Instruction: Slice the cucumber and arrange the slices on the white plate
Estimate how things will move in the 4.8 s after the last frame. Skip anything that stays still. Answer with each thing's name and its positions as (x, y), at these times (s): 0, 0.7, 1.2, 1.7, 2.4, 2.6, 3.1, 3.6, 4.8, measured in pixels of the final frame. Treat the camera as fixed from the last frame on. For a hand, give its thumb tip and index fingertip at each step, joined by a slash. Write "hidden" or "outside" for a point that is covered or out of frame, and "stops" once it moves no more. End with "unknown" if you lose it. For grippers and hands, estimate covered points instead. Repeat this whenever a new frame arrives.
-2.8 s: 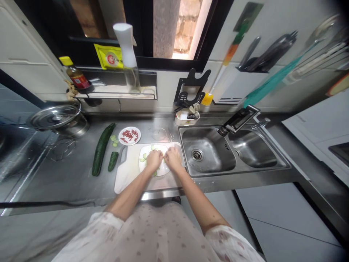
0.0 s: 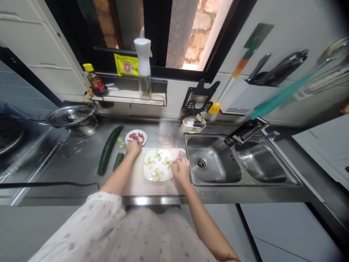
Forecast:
small pale garnish piece: hidden hidden (146, 147) (157, 159) (159, 164) (159, 166) (159, 168) (156, 172) (157, 172)
right hand: (173, 163)/(172, 165) (173, 163)/(172, 165) (169, 160)/(168, 162) (159, 160)/(158, 160) (161, 164)/(160, 165) (161, 165)/(160, 166) (160, 167)/(159, 169) (158, 172)/(158, 174) (161, 171)/(159, 171)

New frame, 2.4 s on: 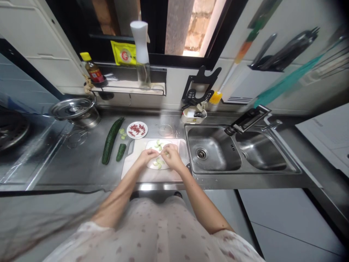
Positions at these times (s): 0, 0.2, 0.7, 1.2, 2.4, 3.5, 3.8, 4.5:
small pale garnish piece: (160, 153) (160, 154) (160, 157) (158, 161) stops
left hand: (160, 154)/(159, 154) (160, 155)/(159, 155) (156, 154)/(156, 153) (155, 161)/(155, 160) (155, 160)/(155, 159) (158, 161)/(157, 160) (155, 157)/(155, 155) (140, 127)/(142, 127)
right hand: (162, 152)/(161, 154) (162, 154)/(161, 155) (161, 156)/(161, 158) (159, 161)/(160, 163) (162, 160)/(161, 160) (161, 160)/(160, 161) (164, 157)/(164, 157) (169, 156)/(168, 157)

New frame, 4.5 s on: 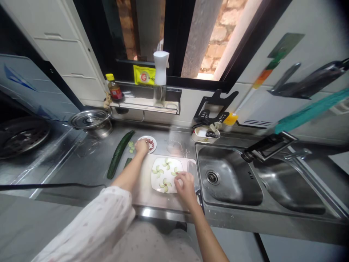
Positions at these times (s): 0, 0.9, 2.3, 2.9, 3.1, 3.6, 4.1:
small pale garnish piece: hidden hidden (155, 149) (162, 164) (162, 168) stops
right hand: (177, 179)/(175, 180) (177, 181)/(176, 182) (170, 169)/(168, 171) (165, 165)/(164, 164) (164, 168)/(163, 168) (164, 169)/(164, 173) (163, 169)/(162, 172)

